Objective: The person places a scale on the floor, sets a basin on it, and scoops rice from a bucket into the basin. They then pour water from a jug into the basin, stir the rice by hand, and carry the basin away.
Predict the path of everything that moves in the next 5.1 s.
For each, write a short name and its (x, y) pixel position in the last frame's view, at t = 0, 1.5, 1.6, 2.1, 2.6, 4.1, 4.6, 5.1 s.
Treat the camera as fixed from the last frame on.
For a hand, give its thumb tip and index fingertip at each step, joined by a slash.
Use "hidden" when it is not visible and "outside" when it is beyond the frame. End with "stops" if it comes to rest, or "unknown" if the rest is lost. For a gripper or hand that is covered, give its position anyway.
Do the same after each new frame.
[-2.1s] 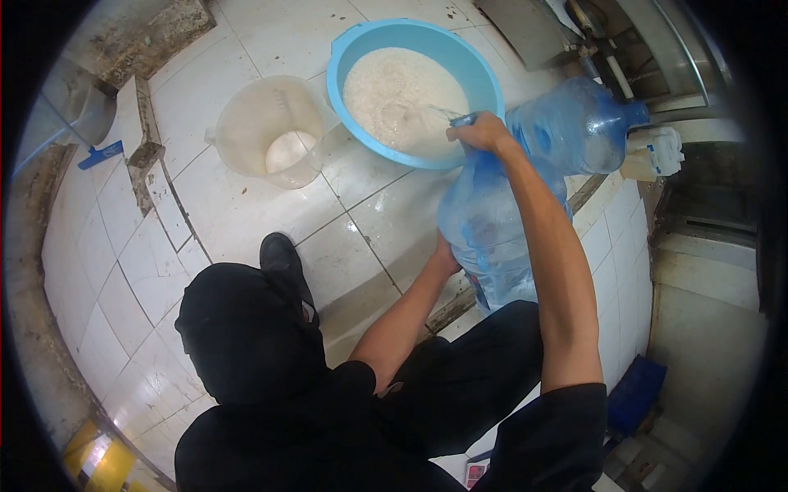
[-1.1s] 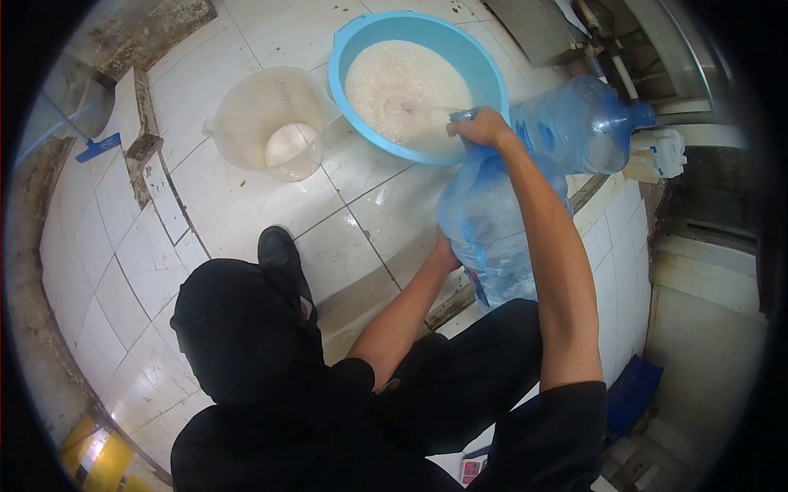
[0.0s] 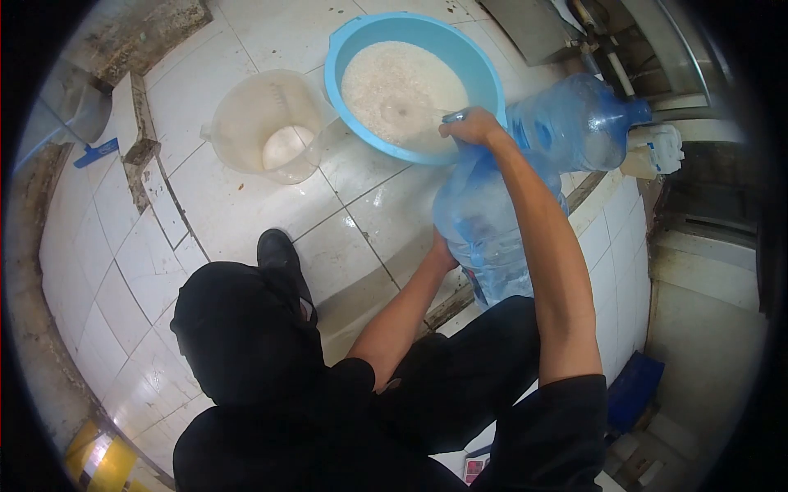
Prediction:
large blue water jug: (494, 221) (491, 220) (490, 221) (492, 221) (492, 221) (496, 222) (532, 250) (577, 312)
left hand: (455, 209)/(477, 207) (445, 207)/(475, 209) (447, 209)/(476, 211) (455, 213)/(478, 210) (449, 210)/(476, 210) (449, 209)/(476, 208) (481, 211)/(502, 205) (569, 240)/(574, 244)
right hand: (441, 135)/(457, 132) (435, 136)/(452, 132) (435, 139)/(451, 136) (439, 136)/(450, 131) (439, 135)/(453, 138) (441, 136)/(451, 132) (516, 143)/(522, 138) (646, 319)/(652, 310)

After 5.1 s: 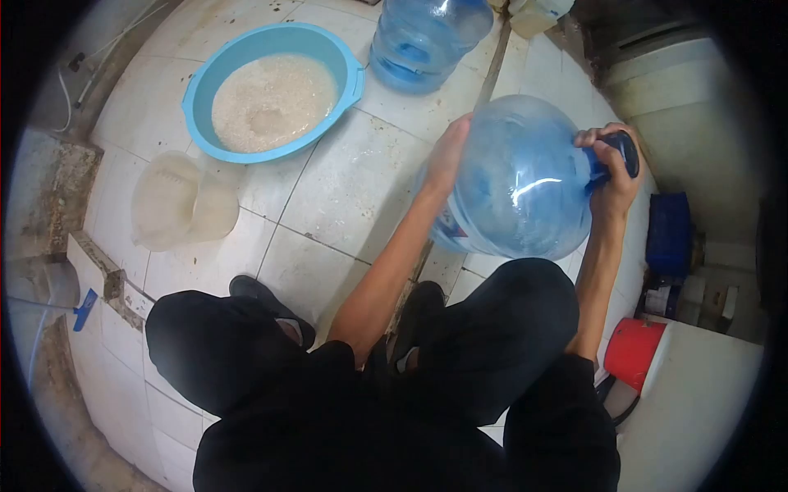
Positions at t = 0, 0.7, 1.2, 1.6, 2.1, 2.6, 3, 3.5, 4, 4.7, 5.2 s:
large blue water jug: (512, 180) (530, 203) (527, 204) (529, 206) (533, 213) (534, 214) (537, 216) (539, 221) (543, 223) (539, 218) (537, 217)
light blue basin of rice: (272, 92) (272, 92) (274, 96) (309, 153) (321, 175) stops
left hand: (455, 118)/(475, 119) (429, 143)/(402, 122) (339, 143)/(306, 144) (355, 184)/(339, 208) (318, 152)/(283, 141) (314, 185)/(277, 154) (337, 169)/(310, 160) (300, 143)/(265, 135) (342, 154)/(325, 156) (359, 161)/(340, 144) (309, 164)/(282, 154)
right hand: (592, 137)/(594, 124) (636, 210)/(628, 176) (636, 209)/(623, 166) (636, 208)/(623, 165) (641, 214)/(624, 167) (643, 210)/(631, 164) (646, 213)/(630, 170) (655, 224)/(634, 175) (659, 226)/(642, 175) (655, 227)/(637, 174) (657, 206)/(661, 173)

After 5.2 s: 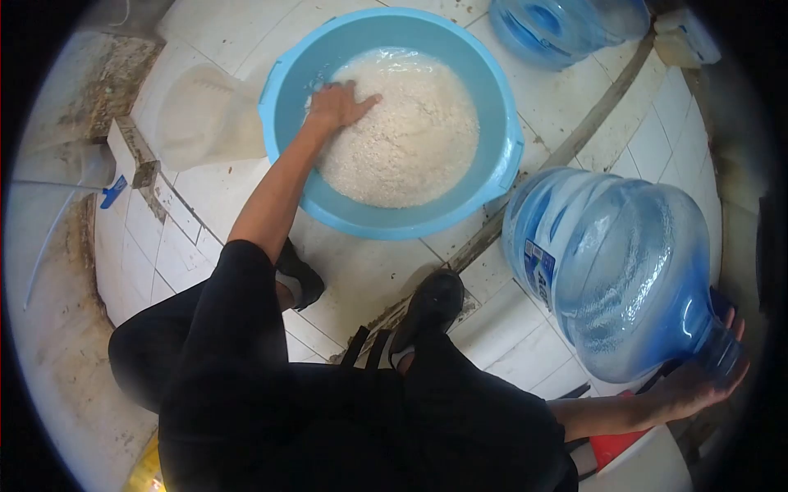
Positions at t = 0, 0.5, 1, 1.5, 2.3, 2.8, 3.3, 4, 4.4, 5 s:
left hand: (382, 102)/(355, 81) (365, 126)/(337, 119) (370, 124)/(350, 139) (463, 178)/(459, 130) (375, 161)/(372, 134) (441, 85)/(418, 74) (405, 62)/(392, 54) (404, 205)/(440, 172) (418, 119)/(428, 104) (385, 142)/(347, 99)
right hand: (725, 391)/(748, 342) (436, 172)/(453, 141) (495, 164)/(523, 157) (501, 164)/(521, 157) stops

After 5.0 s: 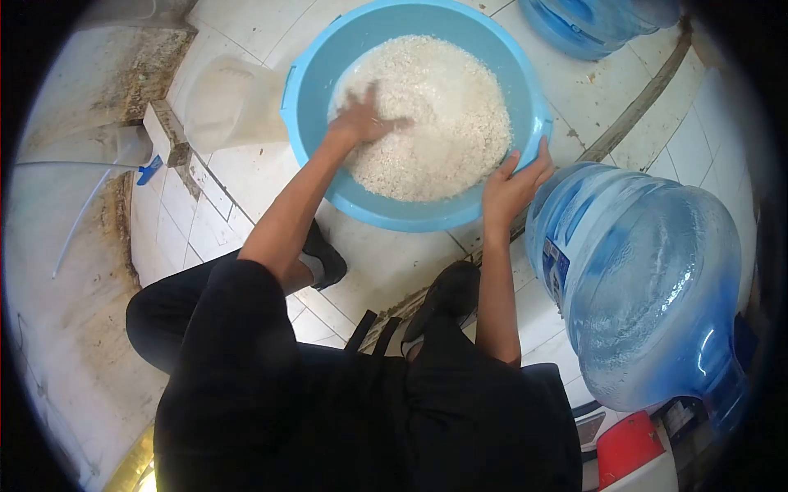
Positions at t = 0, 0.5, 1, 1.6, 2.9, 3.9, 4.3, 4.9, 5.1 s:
left hand: (409, 128)/(372, 85) (449, 119)/(436, 100) (412, 142)/(364, 131) (468, 99)/(457, 74) (419, 133)/(413, 126) (486, 113)/(469, 86) (412, 198)/(437, 174) (452, 138)/(438, 107) (420, 155)/(427, 129)
right hand: (518, 153)/(545, 142) (517, 154)/(545, 140) (517, 153)/(546, 138) (517, 155)/(546, 141) (515, 147)/(542, 134) (510, 178)/(545, 156) stops

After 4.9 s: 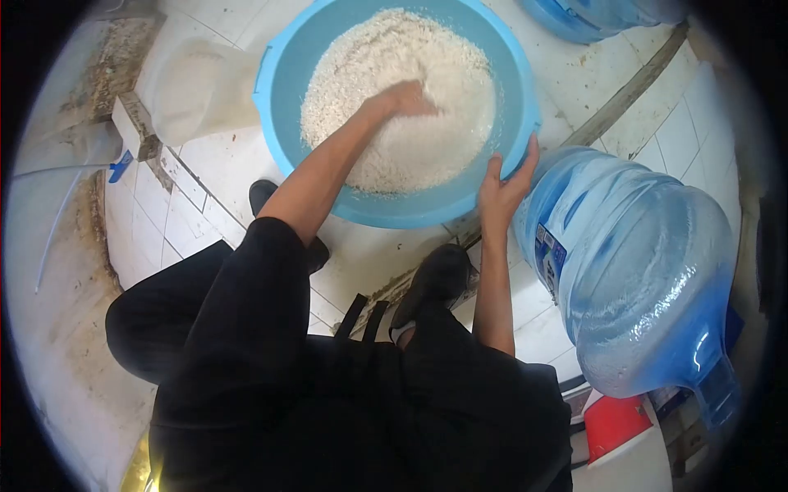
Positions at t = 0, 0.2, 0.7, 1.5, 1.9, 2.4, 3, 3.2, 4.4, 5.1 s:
left hand: (437, 118)/(422, 85) (404, 136)/(411, 108) (486, 88)/(463, 59) (504, 98)/(485, 75) (373, 190)/(394, 179) (417, 78)/(398, 53) (374, 89)/(334, 91) (360, 109)/(336, 125) (361, 132)/(370, 148) (467, 167)/(481, 141)

